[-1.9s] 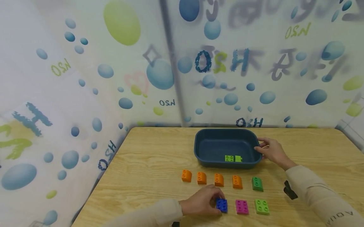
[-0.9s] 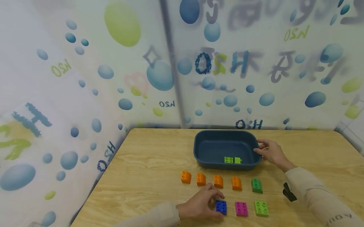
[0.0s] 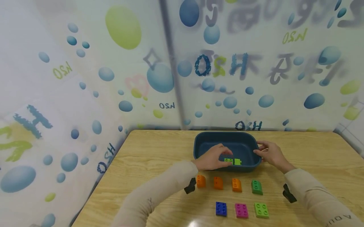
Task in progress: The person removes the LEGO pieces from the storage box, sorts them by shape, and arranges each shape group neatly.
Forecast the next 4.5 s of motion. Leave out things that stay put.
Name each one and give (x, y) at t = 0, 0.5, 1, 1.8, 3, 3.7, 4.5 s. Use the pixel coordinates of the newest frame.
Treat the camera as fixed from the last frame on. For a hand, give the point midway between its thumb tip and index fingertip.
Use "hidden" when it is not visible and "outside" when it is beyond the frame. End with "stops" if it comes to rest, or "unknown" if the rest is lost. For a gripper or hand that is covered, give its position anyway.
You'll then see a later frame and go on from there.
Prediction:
flat lime green LEGO brick: (229, 161) (229, 161) (230, 162) (228, 160) (213, 160) (203, 180) (201, 206)
left hand: (229, 160) (228, 156) (228, 160) (227, 160) (212, 160) (203, 179) (200, 207)

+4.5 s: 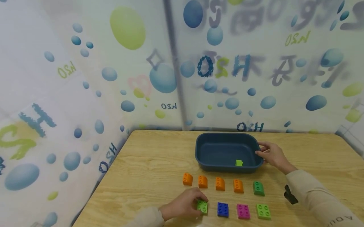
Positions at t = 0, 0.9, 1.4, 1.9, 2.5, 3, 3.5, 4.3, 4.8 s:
tall lime green LEGO brick: (239, 163) (239, 163) (239, 163) (239, 163) (239, 163) (240, 163) (240, 163) (238, 162) (235, 155)
left hand: (202, 207) (203, 208) (206, 198) (221, 170) (234, 159) (238, 161) (238, 163) (237, 163) (234, 156)

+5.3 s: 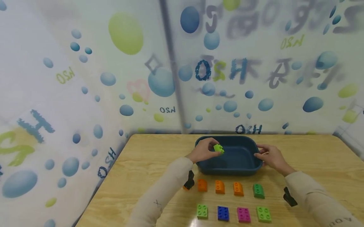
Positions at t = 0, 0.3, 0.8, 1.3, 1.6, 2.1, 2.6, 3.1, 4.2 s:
tall lime green LEGO brick: (219, 149) (210, 152) (196, 174) (183, 195) (182, 203) (182, 206) (182, 205) (183, 206) (183, 208)
left hand: (217, 149) (207, 152) (192, 173) (181, 194) (178, 202) (176, 207) (178, 206) stops

